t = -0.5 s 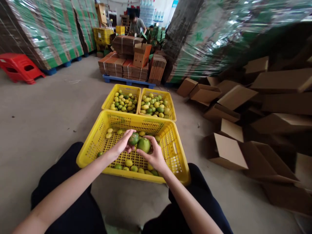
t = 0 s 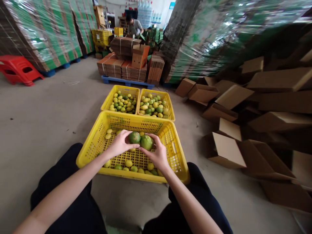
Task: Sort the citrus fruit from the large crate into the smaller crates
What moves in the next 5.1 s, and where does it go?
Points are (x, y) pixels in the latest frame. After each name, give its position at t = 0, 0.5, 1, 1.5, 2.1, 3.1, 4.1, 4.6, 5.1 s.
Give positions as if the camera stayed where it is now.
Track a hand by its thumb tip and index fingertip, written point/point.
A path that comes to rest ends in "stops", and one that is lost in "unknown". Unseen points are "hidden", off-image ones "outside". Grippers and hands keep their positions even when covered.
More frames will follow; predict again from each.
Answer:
dark green citrus fruit: (134, 138) (137, 135) (140, 135) (137, 139) (133, 134) (125, 138) (127, 144) (122, 137) (122, 184)
large light green citrus fruit: (146, 143) (149, 139) (152, 142) (149, 149) (154, 138) (154, 145) (152, 152) (149, 143) (150, 144)
left hand: (140, 145)/(136, 134) (141, 141)/(135, 132) (137, 136)/(137, 132) (141, 144)/(141, 134) (138, 141)/(134, 128) (128, 131)/(130, 133) (130, 127)/(134, 141) (122, 130)/(127, 130) (133, 184)/(133, 175)
right hand: (140, 146)/(146, 134) (148, 141)/(152, 135) (152, 139)/(151, 136) (150, 136)/(143, 143) (149, 142)/(156, 131) (157, 134)/(151, 137) (155, 137)/(148, 144) (153, 134)/(147, 136) unknown

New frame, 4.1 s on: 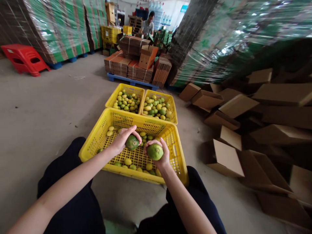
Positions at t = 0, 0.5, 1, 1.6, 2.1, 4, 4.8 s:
dark green citrus fruit: (132, 142) (125, 135) (122, 181) hidden hidden hidden hidden
large light green citrus fruit: (155, 152) (152, 144) (152, 145) (152, 146) (142, 159) hidden hidden
large yellow lemon: hidden hidden hidden hidden hidden (132, 149) (122, 138)
left hand: (136, 126)/(138, 140) (125, 128)/(131, 129) (133, 181)/(133, 174) (122, 156)/(117, 153) (119, 147)/(119, 142) (133, 148)/(131, 146) (126, 128)/(126, 133)
right hand: (159, 138)/(151, 144) (156, 135)/(150, 136) unknown

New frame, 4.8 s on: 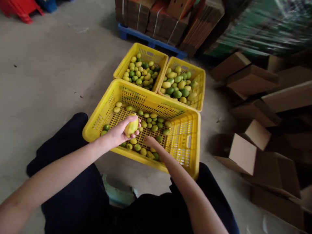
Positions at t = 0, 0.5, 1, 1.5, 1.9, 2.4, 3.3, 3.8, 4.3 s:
large yellow lemon: (132, 127) (128, 119) (135, 116) (151, 137) (149, 133) (149, 137) (153, 130) (172, 149) (172, 143)
yellow lemon with green tinge: hidden hidden hidden (168, 142) (162, 138) (162, 142) (155, 138) (153, 143) (148, 133)
left hand: (139, 115)/(138, 120) (139, 116)/(135, 118) (138, 115)/(140, 114) (153, 145)/(154, 132) (152, 141)/(152, 127) (154, 135)/(152, 134) (154, 138)/(155, 123) (154, 153)/(158, 137) (152, 140)/(152, 129)

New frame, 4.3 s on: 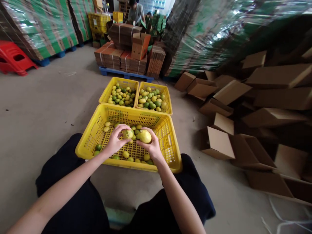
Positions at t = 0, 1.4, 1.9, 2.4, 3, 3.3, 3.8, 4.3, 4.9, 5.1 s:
large yellow lemon: (145, 136) (139, 133) (140, 139) (142, 135) (142, 134) (142, 139) (142, 136) (141, 137) (145, 144) (143, 145)
yellow lemon with green tinge: (128, 134) (129, 130) (132, 138) (131, 133) (132, 131) (132, 135) (132, 134) (132, 133) (121, 137) (123, 138)
left hand: (132, 139)/(130, 130) (129, 132)/(131, 124) (132, 135)/(134, 137) (134, 141)/(131, 129) (129, 134)/(130, 126) (131, 132)/(133, 132) (133, 141)/(131, 130) (129, 133)/(132, 130) (124, 127)/(126, 133) (125, 130)/(129, 133)
right hand: (135, 142)/(140, 131) (141, 135)/(142, 131) (139, 133)/(137, 138) (137, 139)/(143, 131) (142, 134)/(142, 131) (134, 139)/(139, 135) (136, 139)/(140, 131) (144, 132)/(143, 134) (145, 134)/(142, 136) (143, 135)/(139, 135)

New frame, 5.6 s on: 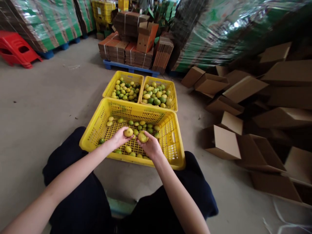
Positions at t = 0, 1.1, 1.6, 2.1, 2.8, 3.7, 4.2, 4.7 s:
large yellow lemon: (143, 137) (142, 129) (143, 131) (146, 130) (148, 137) (167, 132) (154, 134) (143, 143)
yellow lemon with green tinge: (129, 132) (132, 125) (133, 128) (134, 126) (127, 131) (130, 136) hidden hidden
left hand: (129, 128)/(129, 127) (131, 124)/(131, 123) (136, 133)/(136, 122) (132, 128)/(134, 122) (127, 117)/(131, 127) (136, 131)/(132, 138) (129, 138)/(128, 140) (128, 158)/(130, 156)
right hand: (144, 131)/(142, 132) (144, 130)/(143, 127) (138, 135)/(142, 125) (146, 130)/(148, 128) (151, 126)/(146, 130) (169, 127)/(168, 124) (156, 130)/(155, 129) (141, 138)/(138, 138)

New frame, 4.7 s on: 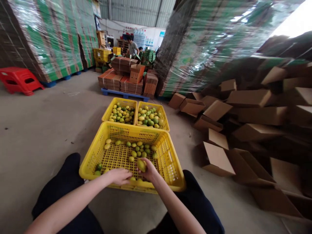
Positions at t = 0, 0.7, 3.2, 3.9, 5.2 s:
round yellow-green lemon: hidden hidden (129, 172) (131, 155) (135, 150)
oblong yellow lemon: hidden hidden hidden (142, 156) (146, 150)
left hand: (129, 184)/(130, 181) (129, 189)/(123, 183) (130, 178)/(129, 165) (136, 161)/(130, 152) (139, 158)/(134, 147)
right hand: (140, 160)/(137, 159) (153, 143)/(155, 145) (141, 173)/(142, 171) (144, 157)/(145, 155) (142, 156)/(147, 147)

